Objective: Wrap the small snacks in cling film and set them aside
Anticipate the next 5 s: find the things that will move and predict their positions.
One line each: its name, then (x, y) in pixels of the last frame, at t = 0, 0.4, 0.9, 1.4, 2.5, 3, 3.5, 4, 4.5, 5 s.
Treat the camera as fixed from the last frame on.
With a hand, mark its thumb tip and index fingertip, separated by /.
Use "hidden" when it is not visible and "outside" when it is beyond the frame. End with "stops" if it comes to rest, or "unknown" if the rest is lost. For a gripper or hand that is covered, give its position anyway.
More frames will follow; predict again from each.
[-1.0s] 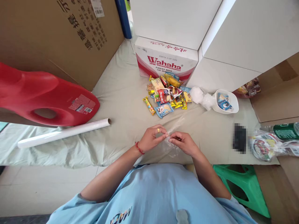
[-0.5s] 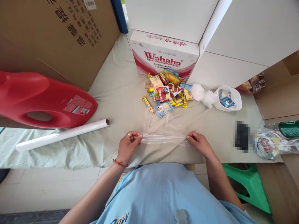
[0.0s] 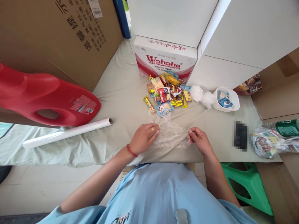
clear cling film sheet: (171, 133) (178, 137) (174, 135) (174, 136) (172, 139) (172, 139) (167, 136) (167, 136) (168, 130) (167, 127)
light blue snack packet: (164, 109) (164, 109) (164, 109) (164, 109) (212, 103) (172, 138) (180, 133) (168, 133) stops
left hand: (157, 132)/(160, 130) (164, 145)/(163, 127) (158, 135)/(162, 125) (160, 136)/(161, 124) (158, 138)/(161, 127) (156, 136)/(158, 124) (152, 136)/(154, 125) (145, 160)/(152, 150) (144, 137)/(146, 137) (142, 132)/(146, 128)
right hand: (189, 130)/(190, 134) (199, 141)/(201, 137) (196, 117)/(196, 118) (165, 167)/(159, 173) (210, 111)/(209, 107) (177, 124)/(178, 121) (183, 138)/(177, 127) (174, 142)/(169, 129) (189, 141)/(185, 141) (181, 117)/(180, 114)

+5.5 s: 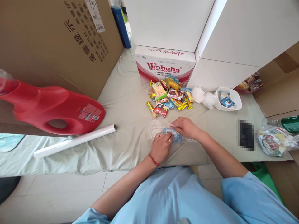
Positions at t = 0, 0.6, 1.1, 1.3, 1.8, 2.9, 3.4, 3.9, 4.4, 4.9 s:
clear cling film sheet: (171, 133) (170, 135) (174, 133) (176, 131) (175, 131) (205, 113) (223, 96) stops
light blue snack packet: (172, 135) (170, 135) (171, 132) (172, 130) (172, 131) (205, 113) (223, 96) stops
left hand: (170, 140)/(174, 136) (150, 127)/(145, 124) (162, 135)/(161, 137) (176, 140)/(178, 136) (172, 142)/(177, 136) (152, 146)/(153, 143) (151, 148)/(156, 143) (150, 148)/(156, 144) (151, 147)/(156, 143) (152, 145)/(155, 142)
right hand: (172, 128)/(171, 129) (176, 140)/(165, 137) (173, 142)/(168, 138) (177, 143)/(172, 142) (184, 133)/(183, 134) (211, 115)/(210, 112) (225, 92)/(223, 92) (223, 89)/(222, 93) (220, 85)/(216, 84) (219, 93)/(220, 97)

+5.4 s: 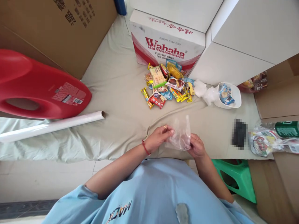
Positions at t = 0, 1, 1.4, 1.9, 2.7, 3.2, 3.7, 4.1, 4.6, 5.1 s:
clear cling film sheet: (180, 135) (166, 125) (169, 123) (180, 127) (167, 131) (170, 131) (175, 133) (174, 135) stops
white and brown snack packet: (176, 83) (176, 83) (176, 83) (176, 83) (176, 83) (176, 83) (176, 83) (176, 83) (175, 84) (188, 137)
left hand: (175, 130)/(173, 132) (147, 125)/(144, 130) (149, 132)/(157, 124) (156, 133)/(158, 136) (146, 122)/(146, 129) (152, 116)/(149, 109) (156, 131)/(159, 124) (157, 137)/(157, 122) (154, 134)/(156, 122) (158, 140)/(156, 122)
right hand: (189, 136)/(187, 143) (193, 126)/(192, 129) (193, 128)/(193, 131) (206, 126)/(202, 124) (192, 133)/(186, 133) (191, 141)/(184, 140) (198, 151)/(194, 146) (191, 128)/(188, 126) (182, 86)/(178, 81) (186, 124)/(182, 124)

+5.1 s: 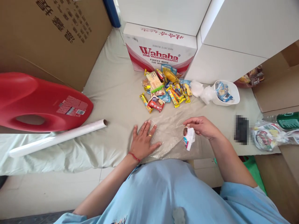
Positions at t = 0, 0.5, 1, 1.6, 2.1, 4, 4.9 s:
clear cling film sheet: (174, 137) (174, 137) (174, 137) (170, 136) (170, 127) (168, 129) (177, 125)
white and brown snack packet: (189, 137) (176, 131) (176, 130) (172, 129) (172, 129) (172, 128) (171, 124)
left hand: (160, 142)/(156, 126) (157, 137)/(155, 124) (159, 138)/(155, 124) (145, 153)/(154, 147) (146, 123)/(145, 124) (143, 121)/(143, 119) (176, 134)/(178, 131)
right hand: (186, 125)/(182, 125) (178, 136)/(176, 125) (178, 135)/(175, 124) (193, 153)/(189, 148) (191, 121)/(189, 122) (172, 133)/(169, 133) (188, 125)/(188, 119)

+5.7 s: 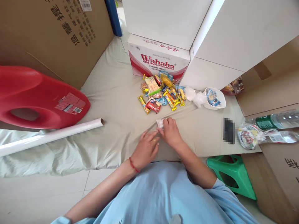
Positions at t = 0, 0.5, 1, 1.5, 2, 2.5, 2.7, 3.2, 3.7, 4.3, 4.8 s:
clear cling film sheet: (161, 124) (199, 112) (218, 96) (218, 95) (219, 99) stops
white and brown snack packet: (161, 124) (199, 112) (218, 96) (218, 95) (219, 99) stops
clear cling film sheet: hidden hidden hidden hidden (192, 95) (178, 135) (169, 139) (169, 135) (167, 138) (164, 141) (163, 142)
left hand: (157, 144)/(161, 140) (127, 149)/(130, 146) (127, 149)/(130, 144) (127, 148)/(130, 144) (128, 149)/(130, 145) (157, 143)/(156, 148) (170, 139)/(167, 141) (158, 139)/(156, 141) (158, 145)/(154, 148) (160, 147)/(159, 149) (156, 145)/(154, 140)
right hand: (159, 127)/(161, 125) (208, 113)/(205, 110) (225, 85)/(221, 93) (225, 87)/(222, 85) (194, 93)/(193, 94) (178, 142)/(179, 142) (172, 148)/(170, 147) (179, 137)/(178, 138) (175, 136)/(175, 136) (168, 138)/(169, 135) (174, 135)/(175, 139)

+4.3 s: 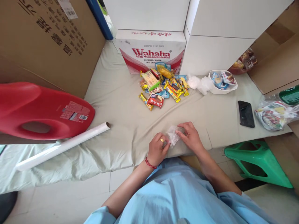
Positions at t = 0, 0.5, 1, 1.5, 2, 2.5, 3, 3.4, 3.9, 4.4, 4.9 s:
clear cling film sheet: (173, 135) (172, 136) (168, 134) (167, 128) (169, 130) (165, 129) (171, 126) (175, 125) (177, 125) (181, 132) (182, 135)
left hand: (169, 141)/(169, 144) (164, 140)/(161, 136) (164, 137)/(160, 141) (153, 130)/(150, 132) (154, 132)/(151, 131) (157, 132)/(153, 133) (148, 121)/(141, 117) (168, 126)/(168, 115) (162, 142)/(161, 142) (163, 132)/(164, 129) (164, 139)/(167, 129)
right hand: (176, 131)/(177, 128) (181, 127)/(184, 131) (177, 139)/(175, 134) (185, 136)/(184, 135) (198, 133)/(196, 130) (173, 135)/(171, 135) (191, 123)/(191, 125) (186, 129)/(185, 130) (197, 122)/(197, 123) (200, 122)/(200, 122) (204, 111)/(199, 113)

